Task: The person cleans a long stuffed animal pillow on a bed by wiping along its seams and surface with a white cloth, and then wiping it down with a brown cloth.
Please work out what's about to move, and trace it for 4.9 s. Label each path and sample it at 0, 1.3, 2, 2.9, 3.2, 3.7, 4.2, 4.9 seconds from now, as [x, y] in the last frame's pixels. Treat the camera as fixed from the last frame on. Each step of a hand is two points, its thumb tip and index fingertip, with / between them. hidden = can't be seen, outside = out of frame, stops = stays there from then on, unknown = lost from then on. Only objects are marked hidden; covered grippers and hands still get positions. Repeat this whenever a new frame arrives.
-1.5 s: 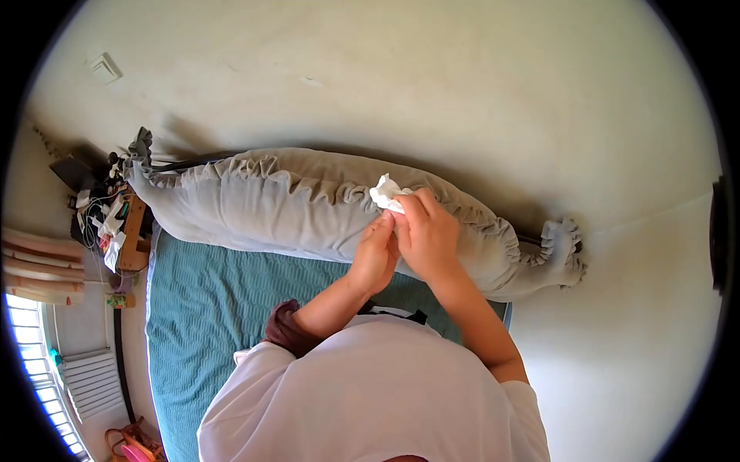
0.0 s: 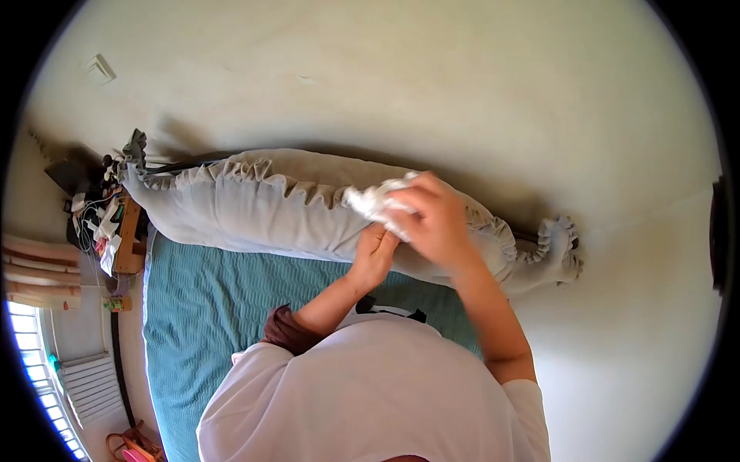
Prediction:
white cloth: [377, 202] [481, 175] [476, 219] [422, 219] [454, 217] [414, 223] [406, 233] [492, 232]
long gray ruffled pillow: [338, 211] [338, 211] [338, 211] [355, 217] [356, 217] [358, 217] stops
left hand: [396, 224]/[405, 232] [417, 217]/[425, 233] [405, 202]/[411, 217] [396, 231]/[398, 236] [386, 228]/[373, 239] [380, 225]/[364, 236] [378, 223]/[360, 234] [380, 218]/[378, 240]
right hand: [400, 206]/[398, 198] [497, 188]/[497, 174] [487, 214]/[485, 185] [435, 217]/[435, 205] [457, 221]/[459, 214] [425, 218]/[426, 215] [417, 230]/[415, 226] [499, 232]/[495, 214]

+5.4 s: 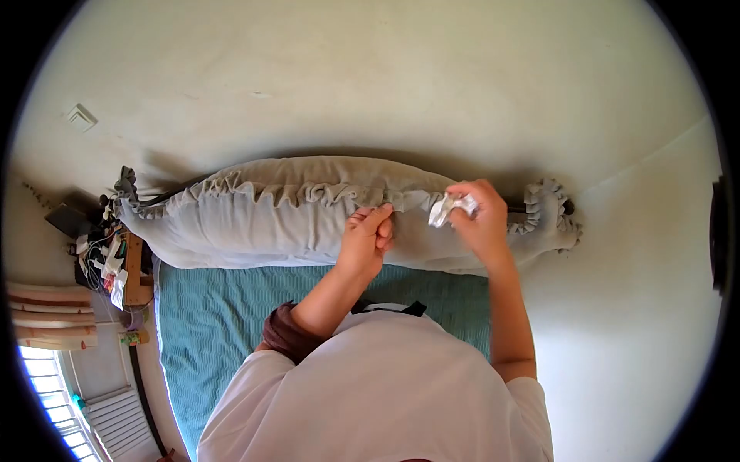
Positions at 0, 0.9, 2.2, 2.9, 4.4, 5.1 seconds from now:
white cloth: [449, 208] [409, 207] [468, 180] [437, 194] [446, 196] [507, 198]
brown cloth: [288, 333] [286, 324] [298, 319] [292, 320] [295, 320] [316, 305]
long gray ruffled pillow: [340, 214] [341, 210] [364, 207] [359, 207] [357, 208] [373, 210]
left hand: [385, 202]/[380, 226] [373, 214]/[369, 226] [397, 193]/[401, 188] [382, 193]/[388, 193] [389, 214]/[390, 215] [434, 215]/[441, 203]
right hand: [455, 210]/[451, 193] [414, 213]/[404, 201] [480, 182]/[477, 168] [446, 201]/[440, 191] [438, 209]/[439, 197] [503, 207]/[508, 200]

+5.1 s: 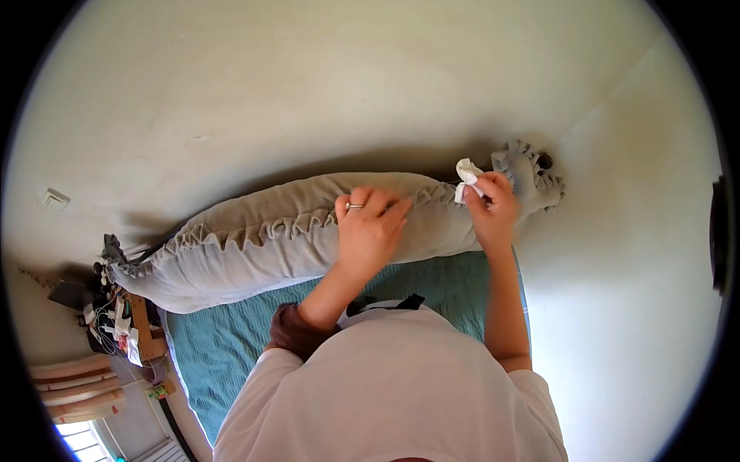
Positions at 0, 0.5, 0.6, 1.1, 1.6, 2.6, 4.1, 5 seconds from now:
white cloth: [468, 179] [437, 195] [417, 195] [393, 208] [418, 203] [402, 208] [446, 208] [476, 196]
brown cloth: [296, 331] [292, 346] [294, 344] [297, 345] [295, 347] [301, 338] [297, 340] [312, 326]
long gray ruffled pillow: [328, 228] [324, 233] [326, 232] [330, 234] [331, 233] [339, 232] [346, 228] [367, 224]
left hand: [392, 217]/[396, 204] [373, 226]/[380, 224] [375, 224]/[381, 222] [369, 225]/[377, 225] [367, 226]/[375, 225] [379, 221]/[385, 223] [373, 215]/[369, 214] [405, 217]/[416, 217]
right hand: [466, 189]/[470, 181] [437, 204]/[432, 196] [430, 205]/[427, 196] [404, 217]/[400, 209] [423, 212]/[423, 205] [408, 219]/[401, 209] [442, 212]/[446, 208] [469, 207]/[469, 191]

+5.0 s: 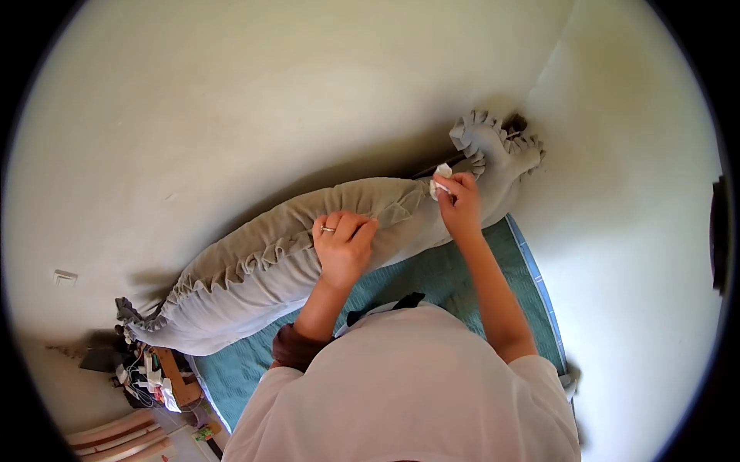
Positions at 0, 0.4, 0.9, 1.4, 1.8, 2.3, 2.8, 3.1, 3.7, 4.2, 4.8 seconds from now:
white cloth: [441, 181] [434, 187] [412, 194] [453, 185] [423, 191] [279, 214] [276, 204] [321, 223] [378, 152] [301, 233] [300, 234]
brown cloth: [296, 346] [295, 345] [294, 352] [293, 354] [286, 350] [271, 362] [262, 353] [261, 359] [255, 378] [252, 344] [278, 344]
long gray ruffled pillow: [327, 240] [328, 239] [327, 243] [326, 243] [312, 247] [273, 256] [269, 255] [266, 263] [256, 266] [274, 269] [238, 297]
left hand: [363, 223]/[373, 221] [361, 224]/[372, 221] [362, 227]/[367, 225] [358, 227]/[362, 222] [371, 236]/[373, 232] [321, 251]/[322, 238] [320, 252]/[322, 246] [314, 263]/[314, 253] [283, 254]/[269, 237] [269, 204]/[261, 212] [262, 202]/[256, 205]
right hand: [437, 193]/[431, 178] [431, 199]/[427, 185] [420, 209]/[415, 192] [451, 203]/[447, 179] [433, 203]/[419, 189] [292, 220]/[277, 211] [285, 208]/[287, 204] [335, 228]/[334, 225] [379, 150]/[375, 144] [318, 229]/[299, 223] [307, 233]/[297, 232]

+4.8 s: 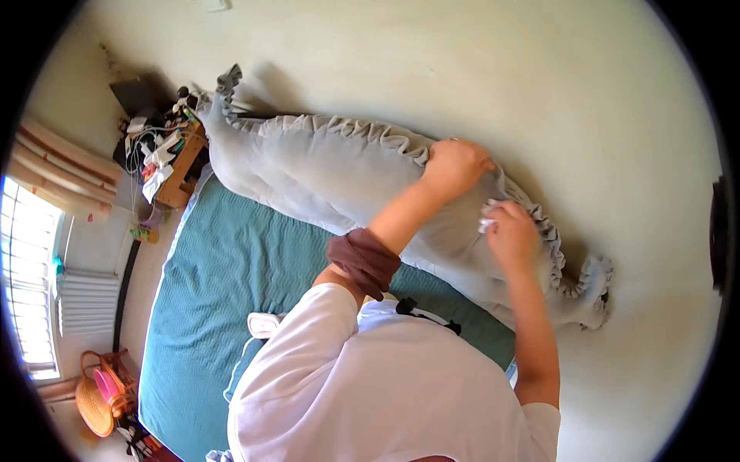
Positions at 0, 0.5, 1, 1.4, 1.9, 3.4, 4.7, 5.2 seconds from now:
white cloth: [489, 216] [330, 155] [343, 155] [405, 195] [385, 183] [411, 193] hidden [612, 339]
brown cloth: [363, 261] [286, 260] [297, 259] [300, 257] [299, 258] [293, 284] [572, 363] [535, 370]
long gray ruffled pillow: [387, 196] [368, 194] [355, 183] [358, 183] [360, 183] [383, 194] [514, 257] [514, 257]
left hand: [491, 167]/[480, 161] [349, 131]/[336, 127] [350, 122]/[343, 124] [349, 121]/[341, 124] [350, 120]/[341, 123] [345, 127]/[320, 109] [559, 349]/[561, 338] [582, 363]/[588, 366]
right hand: [493, 221]/[489, 213] [343, 176]/[336, 164] [349, 175]/[346, 166] [412, 206]/[406, 199] [392, 202]/[385, 192] [428, 210]/[412, 200] [611, 353]/[602, 353] [583, 348]/[573, 334]

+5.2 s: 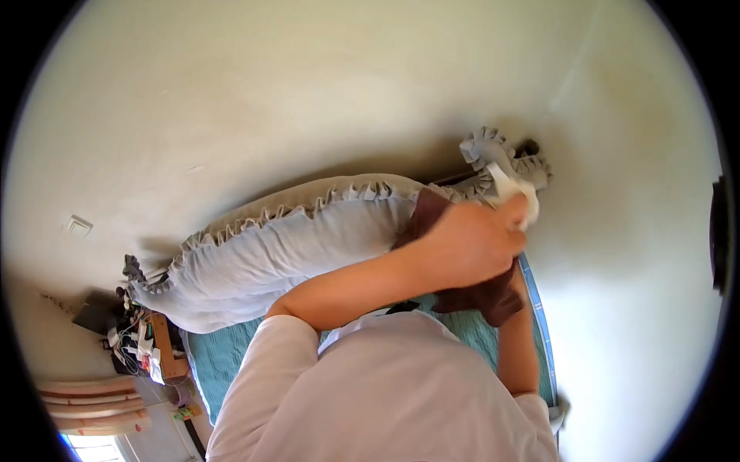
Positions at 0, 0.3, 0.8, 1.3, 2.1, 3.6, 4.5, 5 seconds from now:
white cloth: [513, 193] [344, 200] [336, 198] [349, 199] [375, 194] [269, 183] [291, 202] [251, 217]
brown cloth: [476, 289] [496, 259] [369, 207] [408, 176] [399, 200] [464, 173] [380, 178] [309, 220]
left hand: [502, 247]/[512, 244] [329, 220]/[342, 208] [333, 201]/[335, 189] [344, 204]/[341, 198] [368, 199]/[362, 191] [268, 198]/[268, 170] [291, 203]/[296, 199] [251, 225]/[242, 213]
right hand: [508, 225]/[487, 223] [472, 239]/[470, 220] [358, 198]/[364, 192] [426, 159]/[415, 156] [399, 174]/[391, 182] [432, 181]/[430, 176] [390, 152]/[374, 151] [304, 211]/[310, 207]

